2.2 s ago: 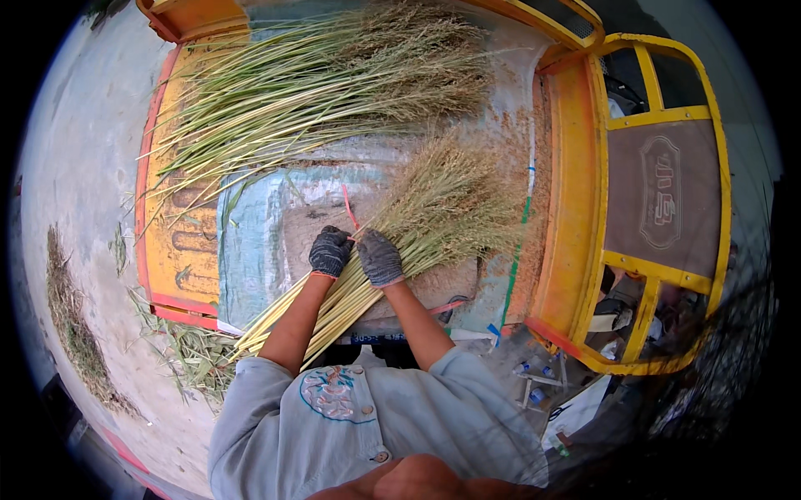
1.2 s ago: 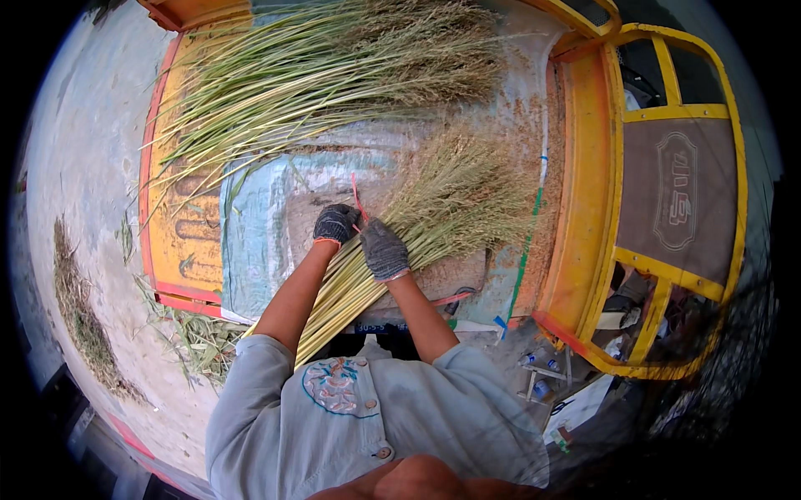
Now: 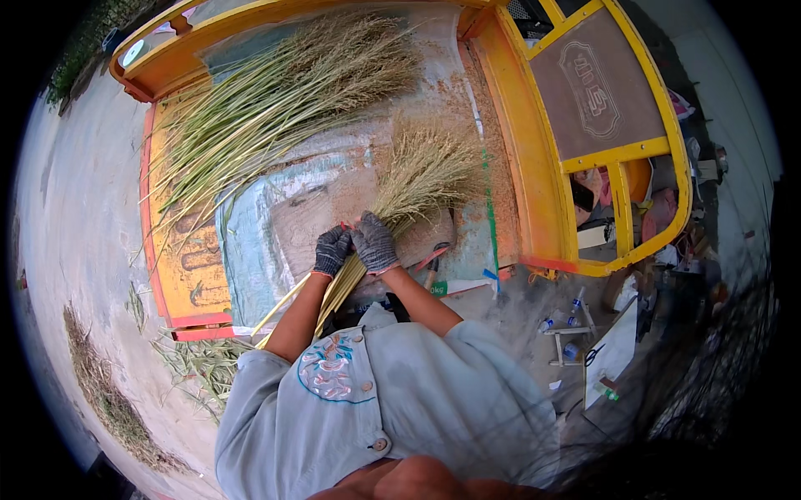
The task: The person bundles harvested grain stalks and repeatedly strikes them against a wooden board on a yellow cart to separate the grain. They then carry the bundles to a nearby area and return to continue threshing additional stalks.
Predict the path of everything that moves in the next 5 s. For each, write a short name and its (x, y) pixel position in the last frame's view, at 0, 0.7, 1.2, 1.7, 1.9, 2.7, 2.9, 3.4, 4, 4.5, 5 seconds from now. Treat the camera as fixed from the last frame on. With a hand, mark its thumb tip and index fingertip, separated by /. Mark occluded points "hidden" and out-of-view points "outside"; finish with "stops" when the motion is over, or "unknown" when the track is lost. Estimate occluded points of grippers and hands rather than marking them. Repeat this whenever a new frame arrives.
green grain stalk bundle: (390, 215) (372, 222) (397, 213) (394, 212) (396, 215) (394, 213) (387, 212) (380, 216) (389, 225) (385, 226) (395, 225)
red tying string: (347, 227) (327, 226) (344, 231) (360, 236) (369, 238) (365, 237) (364, 237) (362, 237) (361, 246) (363, 247) (371, 244)
left hand: (348, 235)/(353, 238) (354, 235)/(355, 227) (368, 239)/(371, 231) (364, 234)/(365, 233) (367, 242)/(367, 238) (360, 229)/(358, 221) (356, 223)/(349, 223) (342, 231)/(339, 233) (355, 218)/(351, 229) (355, 224)/(355, 235) (372, 250)/(368, 251)
right hand: (352, 232)/(356, 227) (339, 235)/(343, 230) (355, 223)/(359, 217) (371, 230)/(376, 229) (369, 245)/(375, 244) (364, 228)/(364, 222) (363, 224)/(364, 218) (372, 241)/(375, 237) (368, 259)/(372, 255) (376, 260)/(380, 257) (375, 240)/(377, 239)

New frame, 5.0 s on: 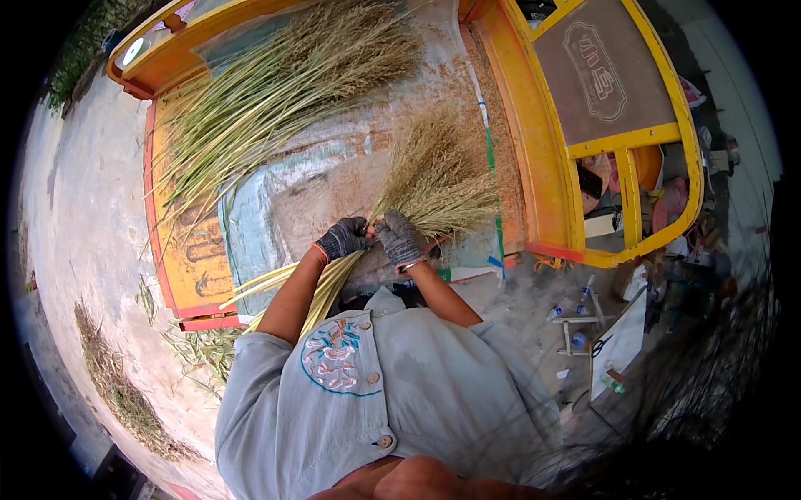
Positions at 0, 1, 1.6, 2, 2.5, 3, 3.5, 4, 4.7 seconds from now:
green grain stalk bundle: (397, 212) (394, 215) (394, 204) (386, 199) (383, 201) (376, 208) (361, 205) (338, 205) (480, 277)
red tying string: (372, 231) (371, 236) (366, 233) (363, 231) (360, 229) (355, 231) (346, 227) (324, 232) (434, 293)
left hand: (373, 238)/(369, 238) (368, 235)/(358, 231) (360, 232)/(359, 228) (360, 226)/(356, 221) (352, 229)/(349, 228) (355, 246)/(344, 224) (329, 226)/(337, 222) (310, 249)/(312, 221) (425, 298)/(427, 277)
right hand: (376, 227)/(378, 226) (378, 251)/(377, 244) (370, 220)/(373, 213) (368, 221)/(369, 217) (368, 222)/(371, 213) (380, 234)/(382, 222) (360, 240)/(354, 235) (344, 251)/(344, 235) (436, 312)/(436, 296)

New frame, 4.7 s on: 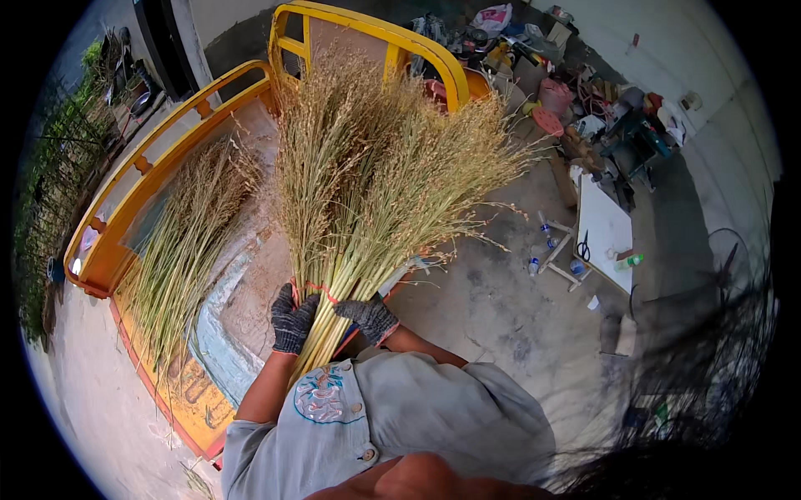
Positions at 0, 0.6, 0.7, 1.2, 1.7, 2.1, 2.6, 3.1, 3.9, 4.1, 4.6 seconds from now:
green grain stalk bundle: (344, 256) (559, 279) (554, 286) (598, 327) (623, 395) (635, 438) (638, 485) outside outside stops
red tying string: (322, 291) (520, 294) (517, 292) (576, 315) (616, 377) (635, 418) (641, 471) (655, 490) outside outside outside
left hand: (312, 296)/(304, 282) (525, 275)/(522, 268) (518, 271)/(513, 267) (579, 301)/(575, 301) (619, 379)/(621, 377) (639, 423)/(638, 424) (652, 463)/(649, 469) (659, 485)/(653, 488) outside outside outside
right hand: (338, 305)/(331, 296) (515, 316)/(515, 302) (525, 316)/(526, 302) (571, 327)/(572, 320) (602, 389)/(603, 385) (624, 421)/(626, 419) (631, 470)/(630, 470) (652, 493)/(650, 490) outside outside outside

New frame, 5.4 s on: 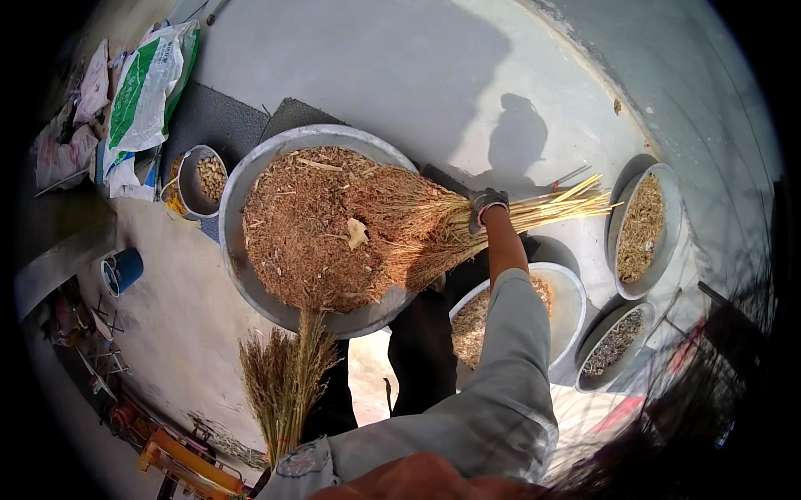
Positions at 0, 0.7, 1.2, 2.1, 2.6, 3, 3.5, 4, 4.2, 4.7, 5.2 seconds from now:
green grain stalk bundle: (283, 406) (289, 385) (303, 362) (276, 268) (351, 279) (395, 293) (436, 337) (405, 359) (400, 365) (398, 367) (404, 394)
red tying string: (265, 380) (284, 409) (305, 385) (269, 286) (327, 289) (367, 298) (408, 331) (385, 348) (383, 354) (385, 362) (395, 389)
reddish dried stalk bundle with black strap: (457, 219) (423, 309) (368, 395) (458, 439) (440, 467) (416, 458) (360, 471) (306, 464) (299, 467) (289, 470) (295, 475)
left hand: (256, 436)/(259, 422) (262, 461)/(268, 443) (268, 463)/(275, 444) (215, 417)/(221, 383) (261, 419)/(274, 391) (324, 429)/(348, 403) (368, 466)/(397, 446) (345, 467)/(365, 454) (340, 458)/(357, 446) (342, 448)/(355, 440) (360, 476)/(375, 465)
right hand: (476, 207)/(473, 195) (425, 311)/(428, 307) (413, 395)/(397, 398) (475, 462)/(472, 453) (441, 478)/(435, 469) (405, 469)/(403, 460) (337, 477)/(339, 469) (287, 468)/(288, 462) (278, 466)/(279, 462) (275, 468)/(273, 463) (273, 475)/(274, 472)

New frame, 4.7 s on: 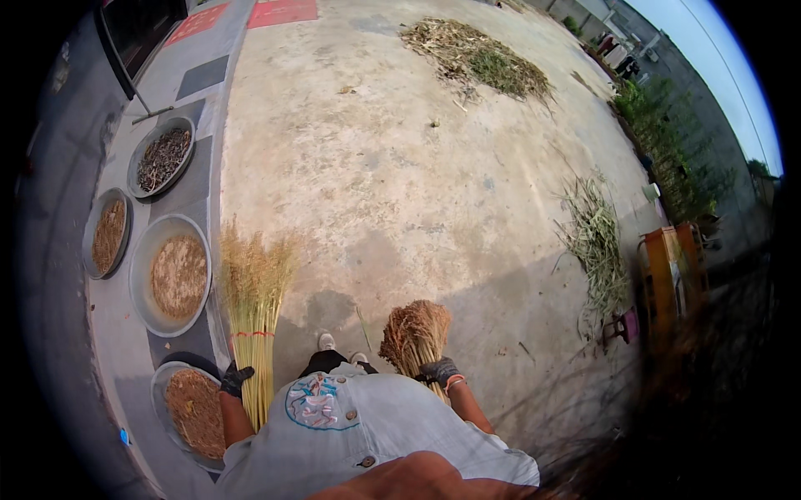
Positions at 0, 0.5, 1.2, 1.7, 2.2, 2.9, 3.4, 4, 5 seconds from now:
green grain stalk bundle: (253, 319) (272, 292) (275, 313) (275, 313) (275, 313) hidden hidden hidden hidden
red tying string: (253, 334) (270, 305) (274, 308) (274, 308) (274, 308) hidden hidden hidden hidden
reddish dried stalk bundle with black strap: (421, 346) (438, 330) (456, 314) (492, 313) (558, 306) (605, 331) (638, 318) (659, 298) (701, 256)
left hand: (250, 368)/(247, 356) (259, 336)/(255, 322) (313, 387)/(312, 390) (345, 323)/(345, 328) (446, 290)/(434, 289) (587, 288)/(586, 291) (651, 303)/(648, 309) (671, 287)/(669, 293) (710, 260)/(711, 257)
right hand: (419, 370)/(419, 371) (440, 363)/(443, 359) (449, 338)/(447, 333) (502, 338)/(499, 329) (566, 320)/(567, 314) (617, 327)/(616, 331) (651, 315)/(649, 316) (671, 295)/(670, 297) (705, 262)/(704, 261)

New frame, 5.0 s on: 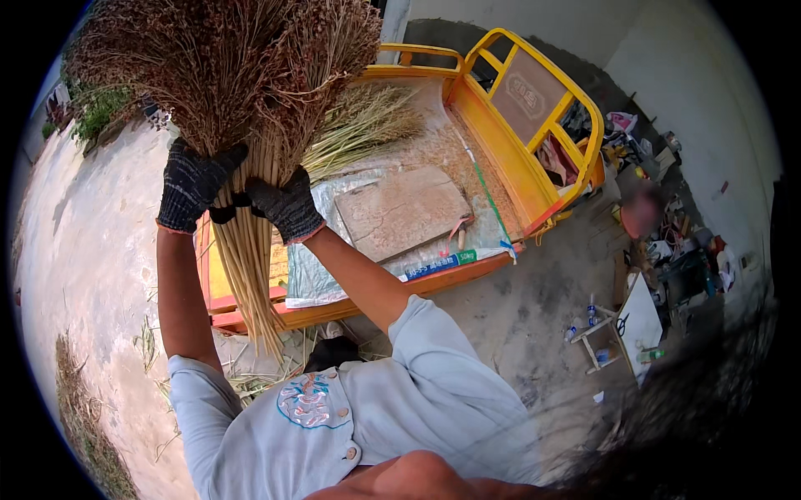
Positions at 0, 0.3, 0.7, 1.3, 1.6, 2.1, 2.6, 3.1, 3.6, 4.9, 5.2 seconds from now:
reddish dried stalk bundle with black strap: (244, 150) (304, 173) (328, 194) (341, 196) (341, 196) (341, 196) (341, 196) (341, 196) (341, 196) (368, 222) (372, 223)
left hand: (244, 154)/(232, 132) (308, 148)/(299, 128) (338, 163)/(329, 145) (367, 237)/(356, 216) (335, 246)/(327, 237) (323, 213)/(322, 211) (321, 220)/(318, 217) (323, 223)/(321, 218) (323, 207)/(309, 198) (368, 239)/(360, 239) (368, 244)/(360, 242)
right hand: (260, 185)/(256, 171) (293, 188)/(285, 186) (314, 200)/(301, 201) (425, 275)/(430, 280) (473, 338)/(478, 340) (505, 301)/(508, 306) (510, 296)/(514, 301) (518, 293)/(522, 297) (519, 291)/(523, 295) (455, 280)/(457, 282) (424, 266)/(424, 266)

